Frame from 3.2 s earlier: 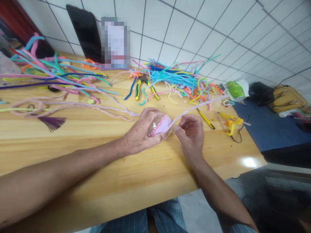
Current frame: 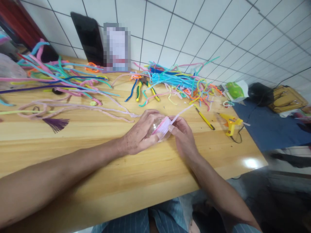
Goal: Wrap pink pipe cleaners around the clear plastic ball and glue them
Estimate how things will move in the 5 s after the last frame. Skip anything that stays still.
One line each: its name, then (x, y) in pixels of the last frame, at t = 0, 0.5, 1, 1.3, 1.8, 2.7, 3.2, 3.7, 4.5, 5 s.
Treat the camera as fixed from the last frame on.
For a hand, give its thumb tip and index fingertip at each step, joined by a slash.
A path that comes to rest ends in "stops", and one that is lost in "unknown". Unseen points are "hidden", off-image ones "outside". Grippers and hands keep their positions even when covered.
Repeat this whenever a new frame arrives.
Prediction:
right hand: (167, 126)/(169, 120) (167, 126)/(169, 120) (167, 127)/(169, 121) (167, 125)/(169, 120) (168, 129)/(168, 125) stops

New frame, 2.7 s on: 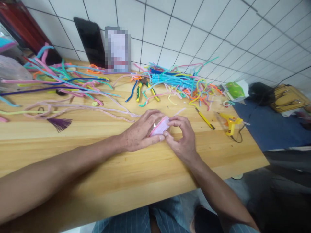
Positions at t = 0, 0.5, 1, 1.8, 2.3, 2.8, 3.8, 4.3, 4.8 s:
left hand: (164, 138)/(169, 118) (162, 133)/(166, 117) (160, 134)/(167, 119) (160, 136)/(168, 117) (159, 132)/(167, 117) (162, 137)/(164, 118) stops

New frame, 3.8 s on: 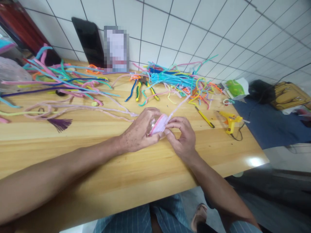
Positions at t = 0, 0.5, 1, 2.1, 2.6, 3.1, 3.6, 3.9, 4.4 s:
right hand: (166, 129)/(165, 128) (168, 129)/(165, 122) (168, 128)/(165, 127) (168, 126)/(167, 128) (169, 126)/(168, 126) (165, 129)/(165, 128) (169, 127)/(166, 127) (170, 127)/(167, 127) (172, 127)/(170, 119)

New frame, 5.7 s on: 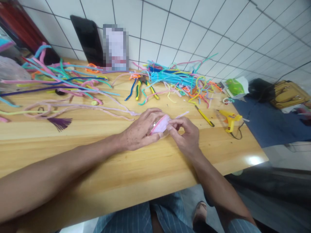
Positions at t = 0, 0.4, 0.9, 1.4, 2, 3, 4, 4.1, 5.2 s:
clear plastic ball wrapped in pink: (160, 126) (160, 126) (161, 124) (160, 123) (160, 123) (160, 126) (159, 122) (159, 122) (157, 117)
pale pink pipe cleaner: (173, 119) (173, 120) (173, 118) (172, 118) (173, 118) (174, 130) (168, 110) (167, 109) (168, 112)
yellow hot glue gun: (231, 117) (231, 117) (231, 117) (231, 117) (231, 117) (231, 117) (229, 116) (229, 114) (188, 124)
left hand: (161, 135)/(168, 118) (161, 136)/(167, 118) (162, 134)/(167, 116) (161, 133)/(167, 115) (160, 133)/(166, 115) (160, 137)/(169, 117) (157, 127)/(159, 110) (157, 127)/(159, 110) (158, 127)/(160, 106)
right hand: (169, 125)/(168, 126) (169, 125)/(169, 127) (169, 123)/(169, 122) (168, 123)/(168, 123) (170, 124)/(169, 124) (174, 130)/(174, 129) (220, 118)/(224, 121) (221, 116)/(225, 119) (181, 131)/(181, 130)

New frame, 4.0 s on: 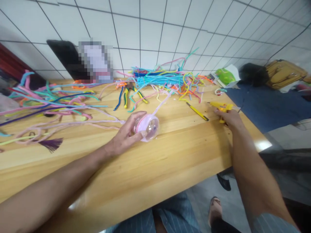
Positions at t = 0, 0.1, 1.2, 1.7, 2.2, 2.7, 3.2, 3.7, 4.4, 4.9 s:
yellow hot glue gun: (222, 107) (221, 105) (172, 125) (170, 127) (170, 126) (172, 124) stops
right hand: (214, 111)/(219, 113) (214, 108)/(219, 111) (171, 133)/(171, 131) (169, 133)/(168, 129) (169, 133)/(172, 133) (170, 131)/(174, 133) stops

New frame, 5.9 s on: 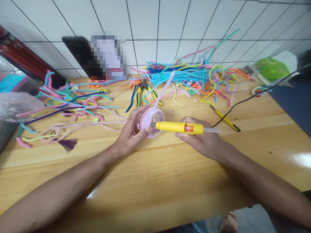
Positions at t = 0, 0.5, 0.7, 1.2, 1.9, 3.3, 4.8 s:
yellow hot glue gun: (180, 127) (181, 127) (182, 127) (182, 127) (183, 126) (184, 132) (182, 129)

